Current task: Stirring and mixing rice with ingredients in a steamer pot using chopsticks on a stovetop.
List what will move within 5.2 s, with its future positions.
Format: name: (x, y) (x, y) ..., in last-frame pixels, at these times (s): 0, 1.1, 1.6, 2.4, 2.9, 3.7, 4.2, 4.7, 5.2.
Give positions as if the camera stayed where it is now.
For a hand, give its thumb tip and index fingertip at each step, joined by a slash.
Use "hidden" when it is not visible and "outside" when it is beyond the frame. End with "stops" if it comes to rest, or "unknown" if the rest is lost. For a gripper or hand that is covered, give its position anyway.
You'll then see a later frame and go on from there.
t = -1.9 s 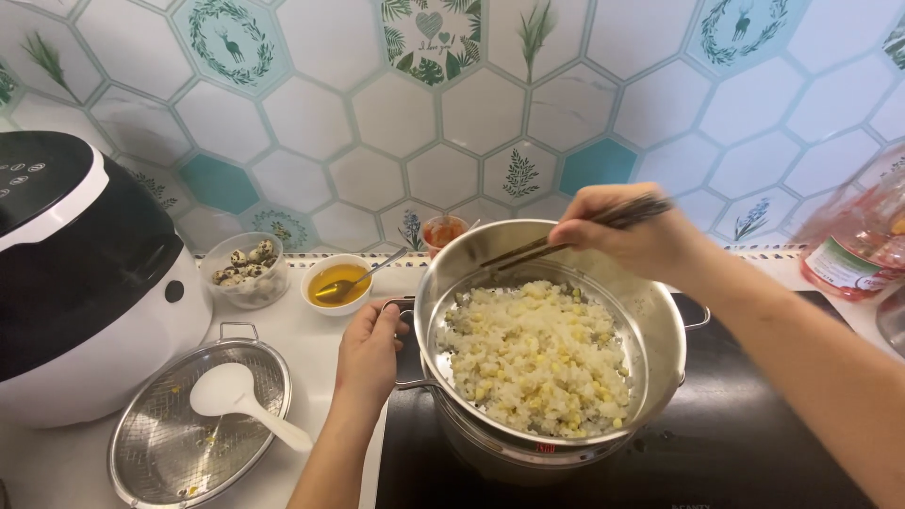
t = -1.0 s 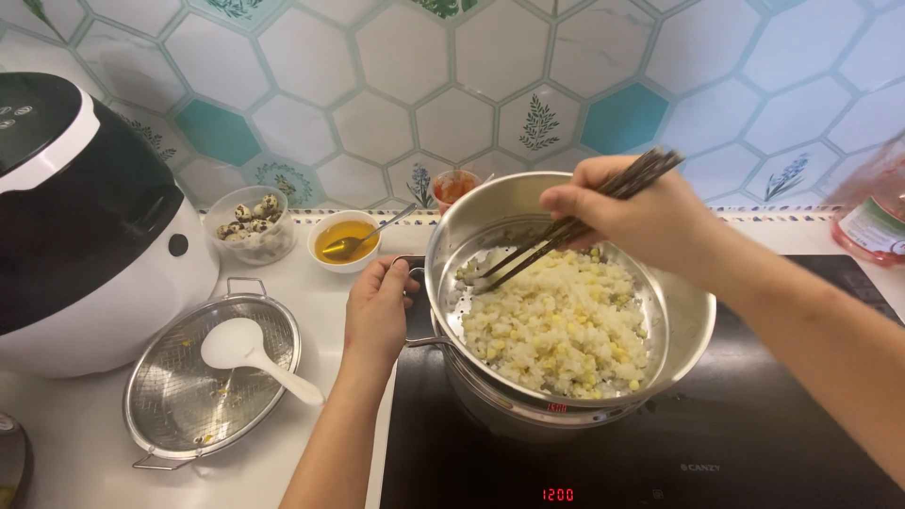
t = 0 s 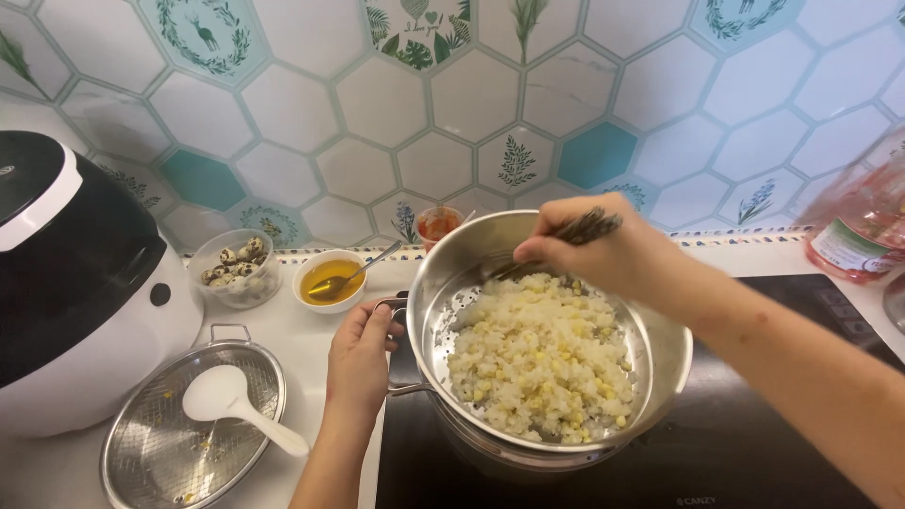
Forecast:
pair of dark wooden chopsticks: (554, 245) (649, 217) (661, 233) (629, 256) (624, 296) (611, 274) (595, 263) (585, 267) (588, 241)
right hand: (521, 254)/(528, 260) (613, 197)/(622, 222) (623, 196)/(638, 233) (606, 249)/(609, 259) (602, 283)/(601, 289) (578, 277)/(585, 283) (571, 259)/(574, 269) (558, 270)/(567, 272) (568, 245)/(573, 245)

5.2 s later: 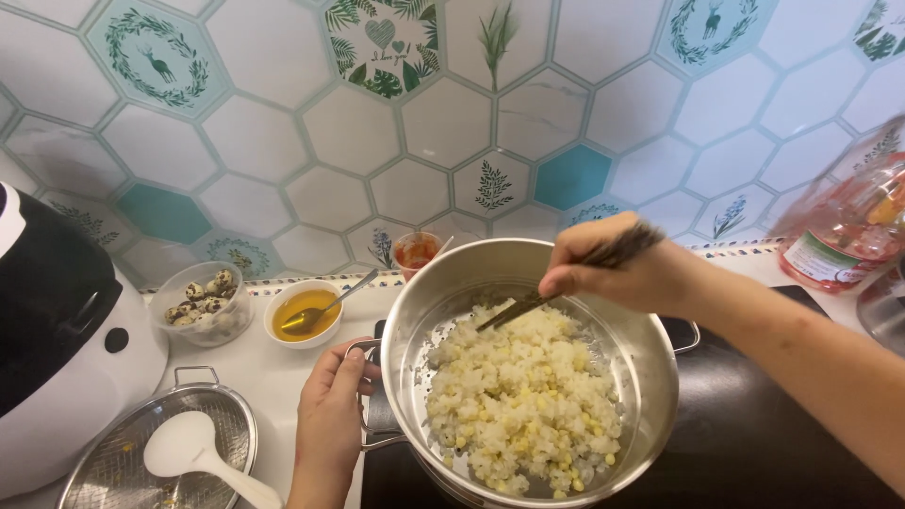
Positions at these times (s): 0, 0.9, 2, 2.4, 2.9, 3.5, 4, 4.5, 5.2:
pair of dark wooden chopsticks: (568, 280) (659, 258) (654, 329) (615, 369) (583, 381) (590, 421) (604, 324) (641, 283) (604, 312)
rice mixed with yellow beans: (523, 399) (526, 379) (515, 385) (510, 364) (505, 364) (503, 373) (517, 395) (519, 403) (514, 405)
right hand: (548, 286)/(553, 284) (620, 236)/(624, 267) (632, 358)/(639, 342) (586, 404)/(609, 388) (558, 417)/(577, 394) (568, 467)/(586, 442) (571, 338)/(585, 330) (610, 255)/(613, 286) (572, 285)/(581, 318)

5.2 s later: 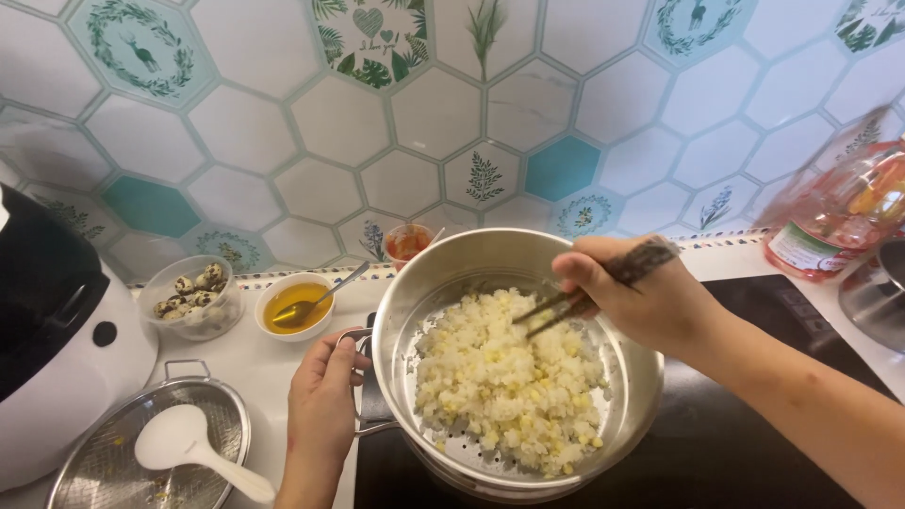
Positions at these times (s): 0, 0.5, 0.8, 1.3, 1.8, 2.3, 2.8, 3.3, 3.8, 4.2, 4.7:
pair of dark wooden chopsticks: (597, 288) (615, 295) (659, 250) (568, 293) (605, 303) (690, 247) (697, 236) (679, 233) (670, 251) (626, 319) (642, 323)
right hand: (565, 263)/(574, 296) (598, 266)/(595, 287) (626, 225)/(627, 256) (547, 268)/(551, 298) (577, 308)/(582, 313) (664, 198)/(662, 242) (662, 185)/(659, 232) (632, 192)/(647, 239) (643, 217)/(653, 243) (594, 346)/(607, 338) (609, 356)/(616, 343)

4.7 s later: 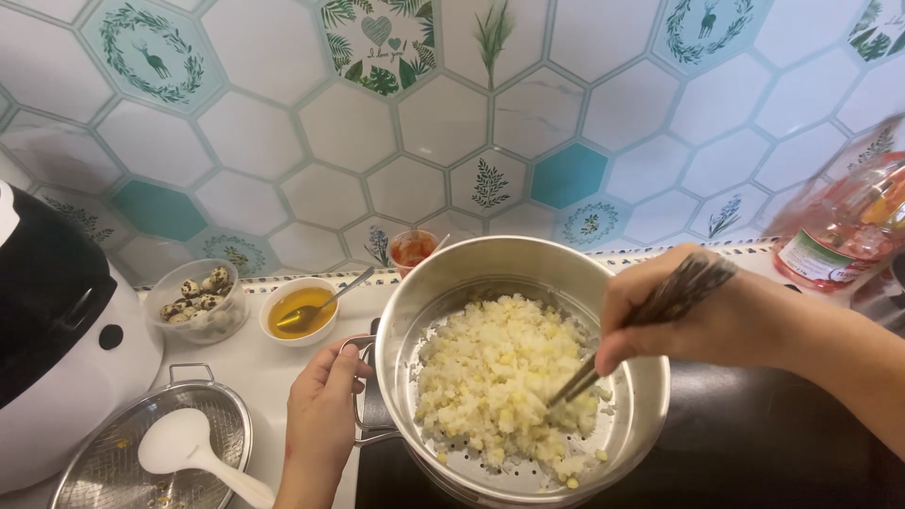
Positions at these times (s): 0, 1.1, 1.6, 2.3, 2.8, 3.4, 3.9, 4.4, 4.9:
pair of dark wooden chopsticks: (639, 334) (609, 338) (568, 329) (593, 248) (579, 245) (595, 328) (597, 352) (678, 238) (619, 300)
right hand: (605, 367)/(613, 354) (567, 335)/(582, 346) (535, 330)/(549, 338) (567, 222)/(564, 238) (553, 231)/(555, 244) (560, 335)/(575, 339) (561, 358)/(568, 360) (667, 186)/(655, 230) (600, 261)/(592, 291)

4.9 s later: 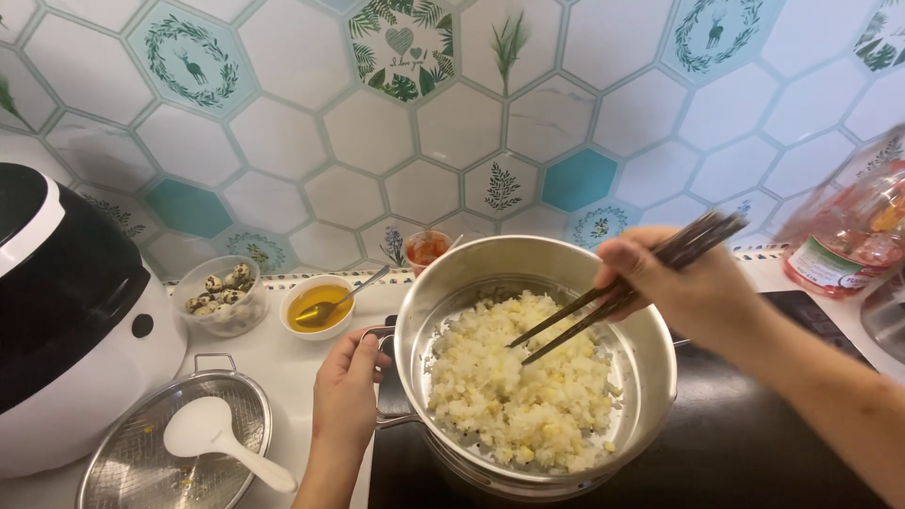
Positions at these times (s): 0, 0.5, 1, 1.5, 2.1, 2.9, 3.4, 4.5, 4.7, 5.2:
pair of dark wooden chopsticks: (629, 287) (630, 301) (581, 308) (632, 278) (622, 288) (673, 253) (631, 321) (632, 320) (678, 265) (684, 285)
rice mixed with yellow beans: (523, 382) (524, 381) (523, 381) (524, 381) (521, 381) (519, 391) stops
right hand: (612, 250)/(604, 280) (600, 293)/(596, 302) (560, 302)/(559, 310) (613, 254)/(613, 280) (591, 273)/(603, 291) (642, 241)/(644, 253) (603, 312)/(601, 314) (604, 316)/(605, 321) (662, 231)/(664, 256) (655, 280)/(657, 287)

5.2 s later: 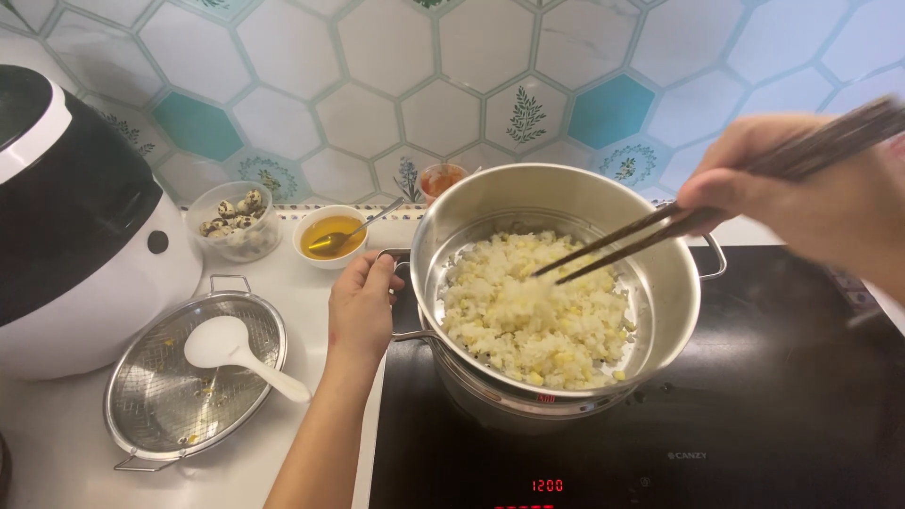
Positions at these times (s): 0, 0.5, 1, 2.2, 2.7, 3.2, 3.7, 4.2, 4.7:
pair of dark wooden chopsticks: (721, 195) (662, 271) (711, 177) (651, 216) (679, 190) (733, 160) (712, 176) (623, 239) (596, 243)
right hand: (690, 189)/(690, 200) (628, 305)/(632, 292) (691, 139)/(690, 164) (618, 222)/(618, 225) (665, 147)/(660, 185) (707, 121)/(698, 164) (686, 138)/(677, 166) (590, 237)/(600, 247) (561, 250)/(563, 256)

